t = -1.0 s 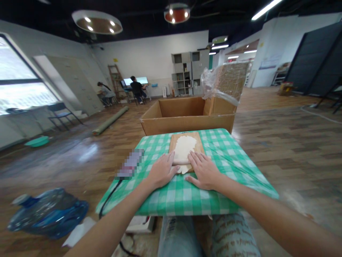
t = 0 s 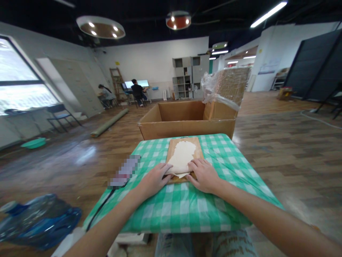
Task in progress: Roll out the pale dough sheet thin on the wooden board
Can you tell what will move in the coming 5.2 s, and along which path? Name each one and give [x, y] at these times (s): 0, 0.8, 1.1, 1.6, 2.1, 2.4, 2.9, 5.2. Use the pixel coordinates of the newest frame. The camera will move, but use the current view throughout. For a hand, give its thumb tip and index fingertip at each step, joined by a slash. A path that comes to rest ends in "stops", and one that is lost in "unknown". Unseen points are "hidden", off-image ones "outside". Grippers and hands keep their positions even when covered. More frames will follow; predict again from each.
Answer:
wooden rolling pin: [181, 171] [184, 162] [197, 154] [186, 156] [181, 153] [181, 155] [181, 171] [182, 155]
left hand: [171, 176]/[174, 169] [172, 170]/[179, 159] [174, 167]/[176, 161] [174, 163]/[175, 163] [178, 147]/[178, 146] [177, 150]/[178, 149] [175, 176]/[174, 165] [178, 149]/[180, 147]
right hand: [186, 176]/[189, 169] [196, 163]/[195, 161] [204, 158]/[207, 159] [191, 159]/[195, 155] [184, 146]/[186, 144] [184, 147]/[186, 143] [185, 184]/[189, 162] [187, 150]/[184, 146]

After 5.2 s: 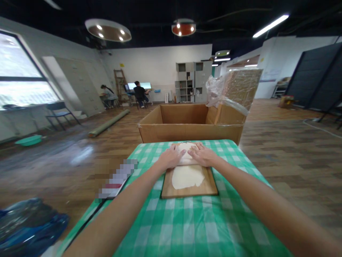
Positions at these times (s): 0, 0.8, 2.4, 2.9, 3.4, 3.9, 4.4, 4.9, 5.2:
wooden rolling pin: [186, 162] [186, 172] [197, 158] [194, 136] [196, 140] [210, 144] [225, 164] [216, 143] [206, 149]
left hand: [182, 155]/[184, 153] [182, 166]/[181, 160] unknown

